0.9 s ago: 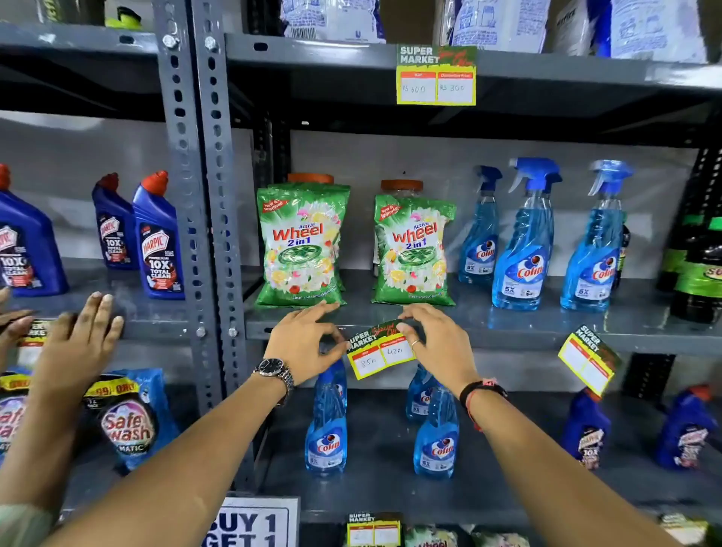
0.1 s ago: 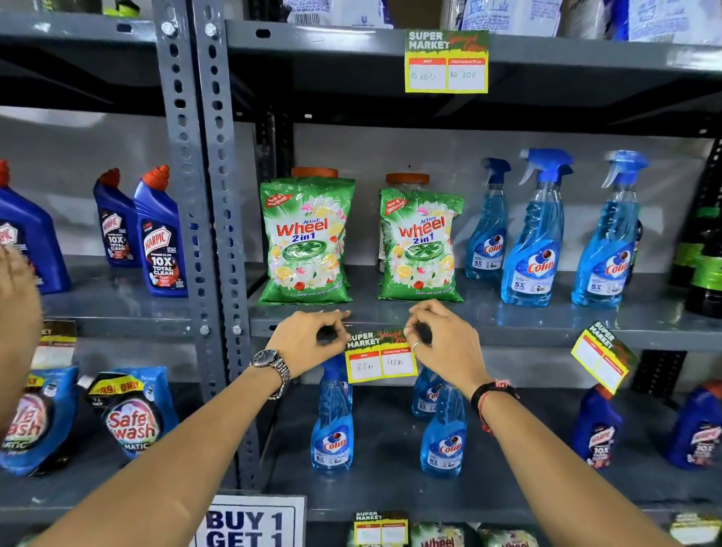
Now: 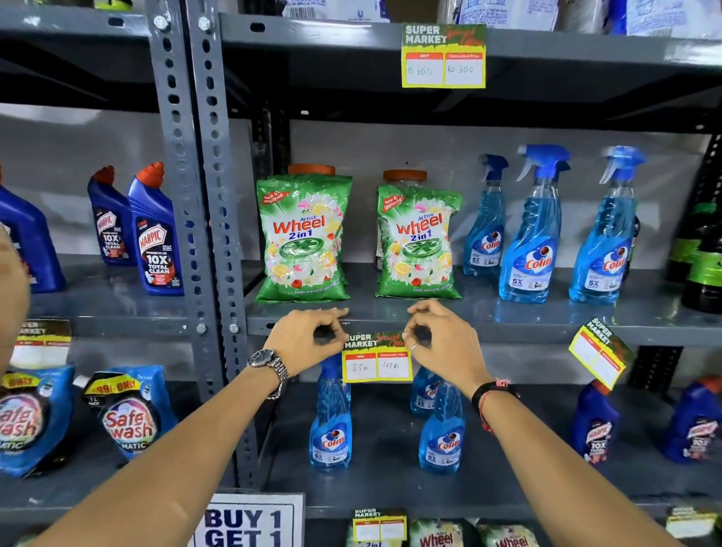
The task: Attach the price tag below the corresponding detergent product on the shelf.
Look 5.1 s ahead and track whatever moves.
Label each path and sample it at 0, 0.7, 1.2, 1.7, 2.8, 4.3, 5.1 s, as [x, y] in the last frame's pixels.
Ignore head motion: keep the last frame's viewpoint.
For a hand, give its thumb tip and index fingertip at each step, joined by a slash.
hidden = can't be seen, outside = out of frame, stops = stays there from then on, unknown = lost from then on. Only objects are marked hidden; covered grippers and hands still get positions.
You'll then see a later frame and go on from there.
yellow supermarket price tag: [601, 353] [601, 353] [601, 353] [601, 353] [632, 355] stops
left hand: [343, 339]/[336, 342] [344, 326]/[341, 329] [363, 320]/[330, 318] [339, 325]/[344, 315] [609, 324]/[595, 317] [590, 330]/[586, 332] [591, 330]/[587, 333]
right hand: [407, 335]/[408, 336] [408, 327]/[409, 330] [383, 322]/[406, 313] [429, 323]/[424, 313] [631, 362]/[634, 357] [644, 331]/[646, 336] [647, 327]/[658, 317]

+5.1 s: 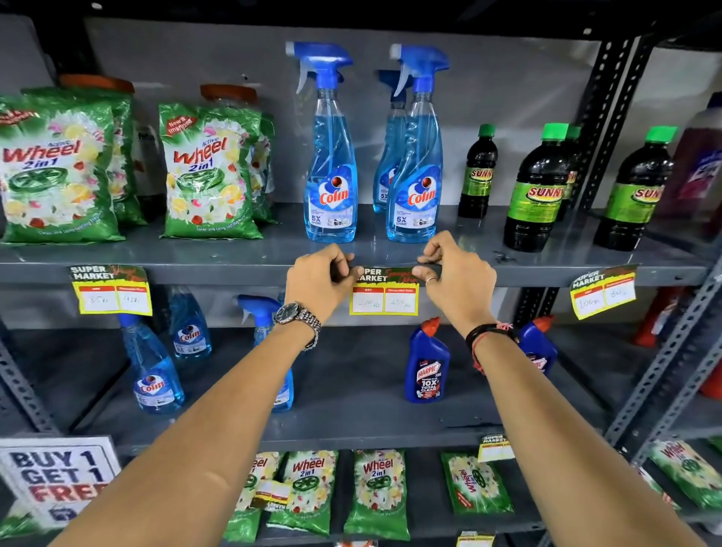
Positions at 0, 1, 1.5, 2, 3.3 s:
yellow supermarket price tag: [385, 291] [405, 293] stops
left hand: [358, 270]/[342, 273] [562, 280]/[554, 280] [580, 278]/[569, 278] [596, 281]/[598, 281] [603, 269]/[578, 279]
right hand: [424, 266]/[432, 254] [645, 259]/[644, 256] [640, 263]/[633, 264] [639, 275]/[641, 279] [622, 268]/[638, 257]

